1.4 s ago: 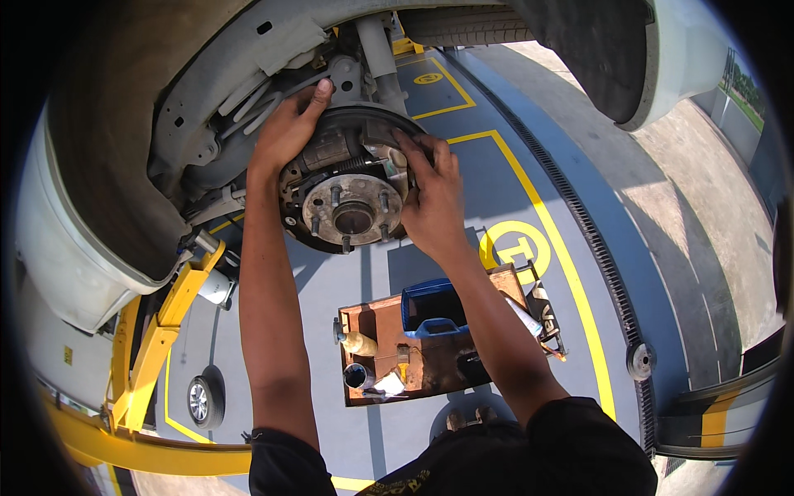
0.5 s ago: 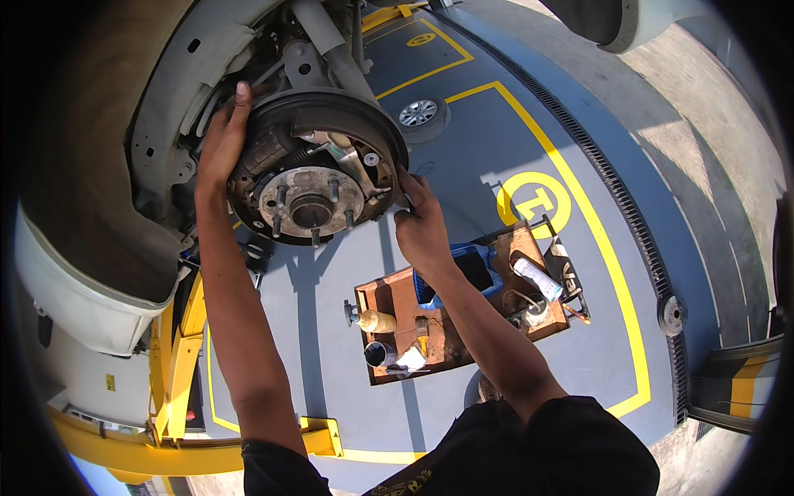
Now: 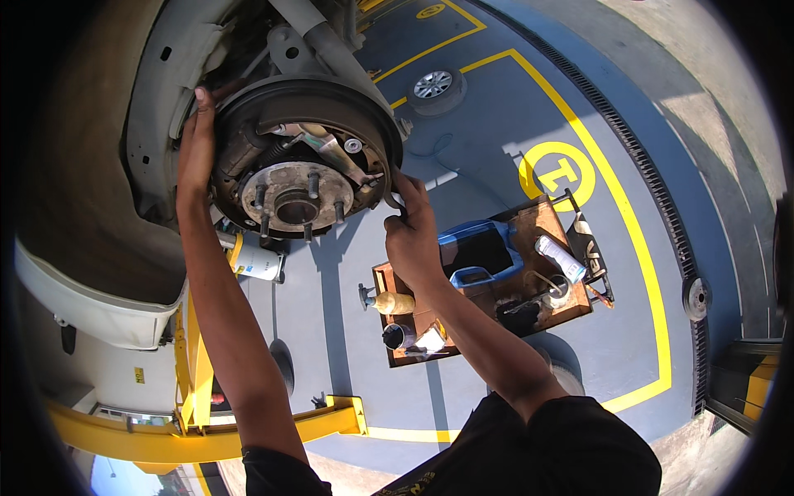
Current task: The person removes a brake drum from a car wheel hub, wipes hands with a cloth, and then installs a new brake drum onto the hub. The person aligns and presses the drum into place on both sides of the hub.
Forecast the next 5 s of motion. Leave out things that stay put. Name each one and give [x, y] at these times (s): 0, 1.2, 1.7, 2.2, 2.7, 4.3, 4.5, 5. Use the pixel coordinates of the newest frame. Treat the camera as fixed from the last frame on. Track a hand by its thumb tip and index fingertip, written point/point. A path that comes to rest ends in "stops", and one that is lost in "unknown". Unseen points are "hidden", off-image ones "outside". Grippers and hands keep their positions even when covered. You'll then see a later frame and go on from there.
dark gray piece of sandpaper: [392, 193] [391, 174] [316, 121] [375, 153] [330, 125] [392, 158] [371, 142] [364, 127]
right hand: [394, 225]/[388, 169] [383, 207]/[373, 139] [366, 190]/[337, 120] [379, 190]/[356, 121] [379, 193]/[343, 132] [389, 193]/[374, 120] [385, 195]/[362, 121] [385, 194]/[369, 121]

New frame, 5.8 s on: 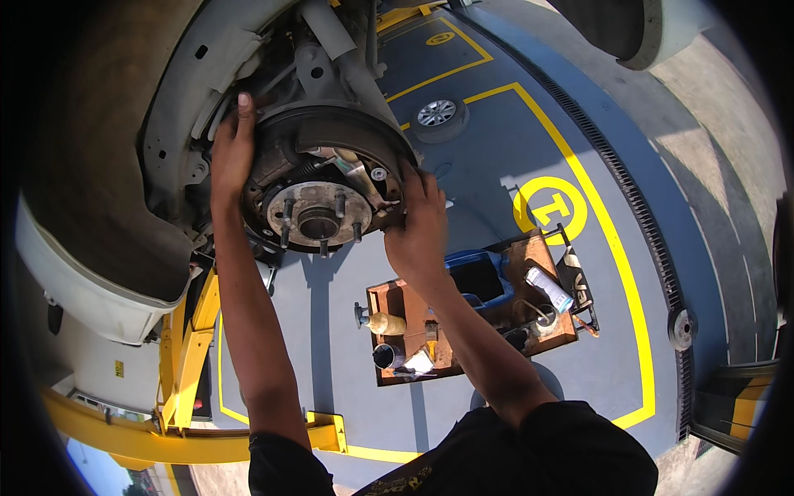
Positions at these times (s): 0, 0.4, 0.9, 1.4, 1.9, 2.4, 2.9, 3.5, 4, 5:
dark gray piece of sandpaper: [401, 180] [404, 187] [377, 145] [383, 146] [382, 144] [322, 133] [409, 189] [406, 211] [386, 152] [378, 152]
right hand: [399, 220]/[400, 163] [395, 213]/[403, 164] [383, 206]/[388, 151] [383, 201]/[391, 144] [378, 189]/[370, 134] [353, 178]/[343, 128] [391, 197]/[392, 146] [413, 234]/[403, 183] [395, 224]/[395, 164] [404, 227]/[396, 162]

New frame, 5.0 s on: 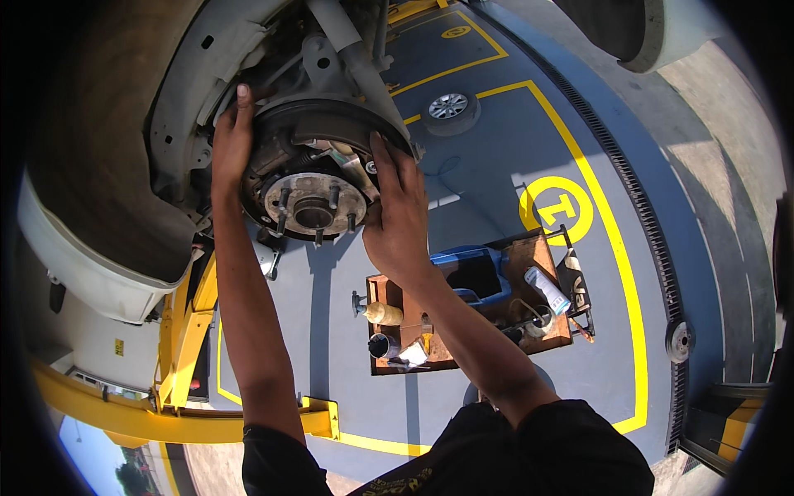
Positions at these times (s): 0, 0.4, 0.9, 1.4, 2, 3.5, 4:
dark gray piece of sandpaper: [376, 145] [401, 188] [364, 138] [371, 142] [397, 160] [415, 175] [389, 164]
left hand: [243, 85]/[257, 100] [240, 88]/[258, 99] [245, 82]/[260, 97] [255, 81]/[269, 88] [262, 78]/[278, 82] [257, 75]/[275, 80] [261, 78]/[271, 84]
right hand: [399, 220]/[394, 155] [388, 223]/[393, 160] [389, 212]/[389, 149] [366, 188]/[352, 122] [379, 178]/[381, 121] [417, 210]/[406, 157] [399, 188]/[375, 126]

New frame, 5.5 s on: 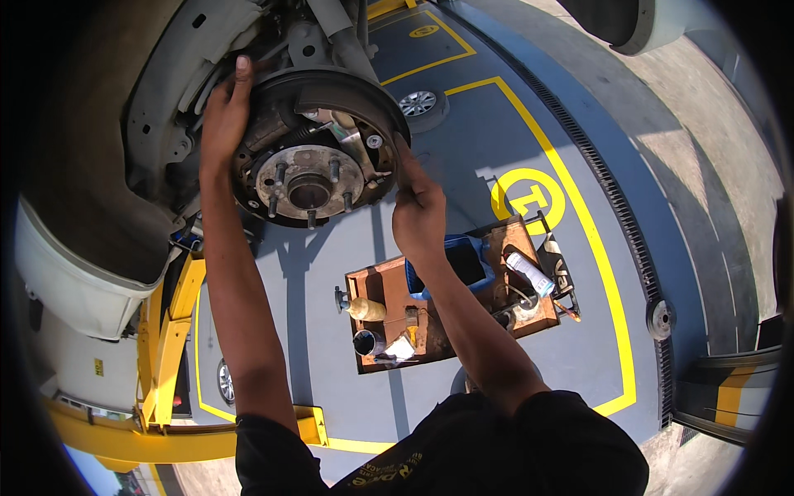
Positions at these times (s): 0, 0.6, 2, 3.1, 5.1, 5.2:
dark gray piece of sandpaper: [401, 164] [396, 181] [412, 289] [208, 189] hidden hidden
left hand: [242, 58]/[254, 70] [234, 52]/[255, 64] [296, 305]/[269, 218] [224, 205]/[215, 185] [247, 198]/[247, 152] [238, 187]/[249, 139]
right hand: [404, 202]/[395, 149] [398, 205]/[394, 152] [410, 292]/[415, 277] [231, 66]/[271, 14] unknown

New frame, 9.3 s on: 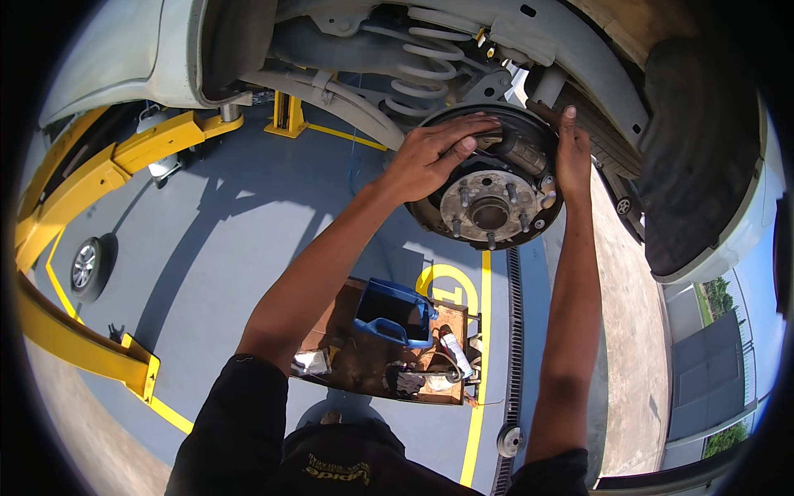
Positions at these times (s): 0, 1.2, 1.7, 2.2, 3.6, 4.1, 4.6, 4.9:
dark gray piece of sandpaper: [484, 135] [467, 139] [459, 134] [475, 125] [467, 127] [427, 144] [473, 128] [481, 127]
left hand: [461, 156]/[475, 133] [459, 146]/[469, 126] [464, 142]/[464, 128] [476, 143]/[467, 140] [467, 150]/[464, 132] [437, 156]/[430, 144] [472, 156]/[473, 131] [481, 158]/[487, 133]
right hand: [569, 104]/[547, 124] [567, 102]/[548, 118] [560, 102]/[543, 121] [558, 103]/[539, 121] [545, 103]/[530, 118] stops

